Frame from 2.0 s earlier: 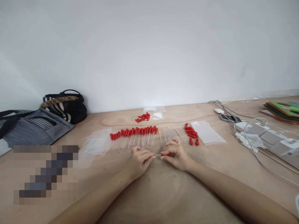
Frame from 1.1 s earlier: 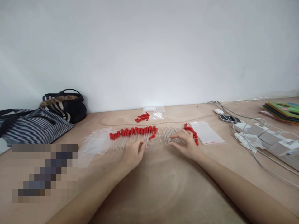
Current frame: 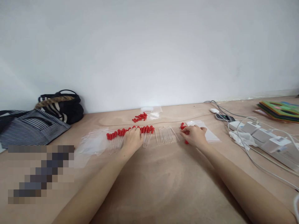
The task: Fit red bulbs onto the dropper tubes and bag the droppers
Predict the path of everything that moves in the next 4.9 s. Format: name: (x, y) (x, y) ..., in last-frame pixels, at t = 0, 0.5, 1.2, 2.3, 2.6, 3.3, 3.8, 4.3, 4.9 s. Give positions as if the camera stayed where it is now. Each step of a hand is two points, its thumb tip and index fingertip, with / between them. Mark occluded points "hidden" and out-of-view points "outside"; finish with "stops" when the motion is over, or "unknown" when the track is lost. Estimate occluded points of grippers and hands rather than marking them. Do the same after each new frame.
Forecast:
red rubber bulb: (186, 142) (186, 142) (185, 141) (161, 151) (161, 153) (159, 152) (158, 151) (158, 150) (160, 151)
left hand: (141, 134)/(140, 135) (156, 133)/(155, 133) (147, 153)/(152, 154) (149, 155)/(152, 155) (150, 156)/(153, 157) stops
right hand: (182, 132)/(182, 134) (191, 139)/(186, 143) (187, 141)/(184, 144) (158, 154)/(158, 153) (158, 155)/(159, 156) (157, 155)/(158, 156) (161, 154)/(158, 159) (158, 153)/(157, 156) (156, 160)/(154, 151)

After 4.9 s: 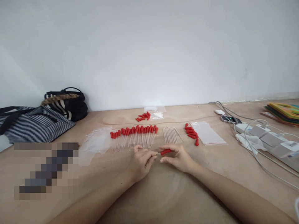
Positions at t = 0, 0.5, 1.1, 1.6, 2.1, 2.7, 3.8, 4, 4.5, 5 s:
red rubber bulb: (165, 151) (166, 151) (155, 127) hidden hidden hidden hidden hidden hidden hidden
red rubber bulb: (197, 142) (197, 142) (197, 142) (194, 137) (185, 134) (164, 152) (164, 155) (164, 155) (167, 154) (162, 131)
clear dropper tube: hidden hidden hidden hidden (163, 132) (153, 153) (154, 156) (155, 156) (157, 154) (157, 139)
left hand: (154, 156)/(157, 157) (155, 155)/(157, 156) (158, 133)/(159, 131) (166, 134)/(162, 133) (161, 136)/(161, 138) (147, 154)/(150, 154) (150, 157)/(154, 158) (151, 157)/(155, 158) (153, 155)/(156, 157) (158, 141)/(157, 145)
right hand: (160, 160)/(158, 150) (161, 154)/(160, 150) (201, 142)/(196, 145) (194, 140)/(192, 140) (183, 135)/(184, 134) (163, 154)/(160, 152) (159, 157)/(159, 158) (159, 157)/(159, 157) (159, 159)/(157, 151) (192, 128)/(191, 129)

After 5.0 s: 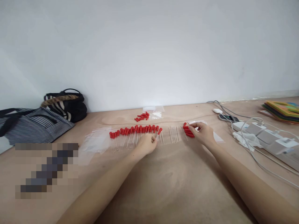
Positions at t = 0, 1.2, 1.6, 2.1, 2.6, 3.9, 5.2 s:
red rubber bulb: hidden (193, 133) (192, 131) (183, 134) (176, 138) (163, 155) (165, 153)
clear dropper tube: hidden hidden (170, 140) (172, 141) (166, 144) (155, 158) (157, 158)
left hand: (157, 141)/(156, 145) (163, 131)/(158, 132) (157, 132)/(156, 133) (175, 144)/(172, 139) (159, 153)/(165, 144) (150, 159)/(155, 160) (155, 159)/(158, 164)
right hand: (190, 127)/(189, 128) (190, 135)/(192, 136) (187, 132)/(190, 134) (183, 135)/(184, 137) (178, 139)/(177, 138) (161, 159)/(159, 157) (160, 160)/(159, 155)

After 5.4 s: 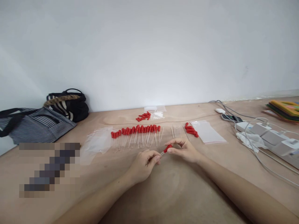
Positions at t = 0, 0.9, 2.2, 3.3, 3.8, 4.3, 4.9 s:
red rubber bulb: (168, 148) (152, 127) hidden hidden hidden hidden hidden
clear dropper tube: (161, 155) (150, 134) hidden hidden hidden hidden hidden
red rubber bulb: hidden hidden (196, 133) (163, 151) (162, 155) (163, 154) (166, 142)
clear dropper tube: hidden hidden (156, 137) (154, 154) (155, 155) (155, 155) (158, 147)
left hand: (158, 156)/(160, 162) (153, 134)/(153, 134) (154, 142)/(155, 145) (150, 154)/(154, 156) (152, 155)/(155, 157) (152, 156)/(157, 157) (157, 148)/(159, 150)
right hand: (168, 150)/(166, 147) (187, 129)/(186, 131) (197, 135)/(198, 133) (161, 153)/(160, 155) (160, 157)/(161, 157) (159, 156)/(159, 156) (168, 146)/(166, 141)

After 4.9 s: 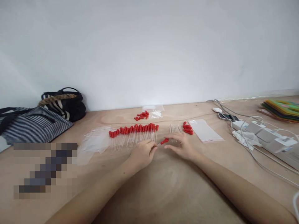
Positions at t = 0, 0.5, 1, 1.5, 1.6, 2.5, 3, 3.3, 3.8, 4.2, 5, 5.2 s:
red rubber bulb: (164, 141) (164, 136) (163, 131) (163, 126) stops
clear dropper tube: (156, 146) hidden hidden hidden hidden (162, 136) stops
red rubber bulb: hidden hidden (192, 131) (193, 131) (193, 132) (164, 145) (163, 151) (164, 152) (165, 153) (161, 143) (159, 126) hidden
clear dropper tube: hidden hidden hidden hidden (165, 133) (153, 151) (154, 152) (156, 153) (156, 156) (154, 149) (156, 134) hidden
left hand: (155, 147)/(158, 149) (159, 132)/(161, 129) (172, 132)/(168, 131) (168, 132)/(165, 133) (163, 138)/(162, 140) (150, 153)/(152, 155) (151, 154)/(154, 154) (153, 155)/(156, 155) (154, 156)/(158, 157) (154, 151)/(156, 152) (161, 129)/(157, 131) (165, 129)/(162, 130)
right hand: (166, 145)/(165, 140) (192, 128)/(192, 130) (190, 133)/(190, 133) (192, 134)/(192, 133) (192, 135)/(191, 134) (165, 148)/(161, 147) (162, 153)/(160, 154) (160, 155)/(161, 156) (158, 158)/(158, 158) (176, 133)/(173, 135) (187, 132)/(188, 135) (187, 133)/(189, 135)

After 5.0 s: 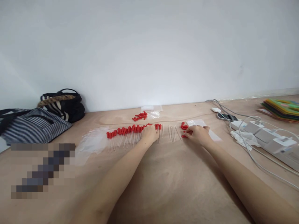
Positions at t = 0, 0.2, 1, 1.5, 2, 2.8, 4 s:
red rubber bulb: (185, 136) (184, 136) (175, 135) (158, 153) (159, 154) (159, 154) hidden
clear dropper tube: hidden hidden (157, 145) (150, 155) (151, 155) (152, 156) hidden
left hand: (159, 129)/(155, 132) (163, 129)/(160, 130) (152, 144)/(152, 148) (145, 155)/(148, 157) (145, 155)/(150, 156) (148, 158)/(152, 159) (165, 132)/(165, 129)
right hand: (185, 133)/(186, 135) (185, 134)/(187, 135) (175, 137)/(176, 137) (157, 157)/(155, 156) (157, 156)/(157, 157) (155, 158)/(154, 157) (187, 132)/(187, 133)

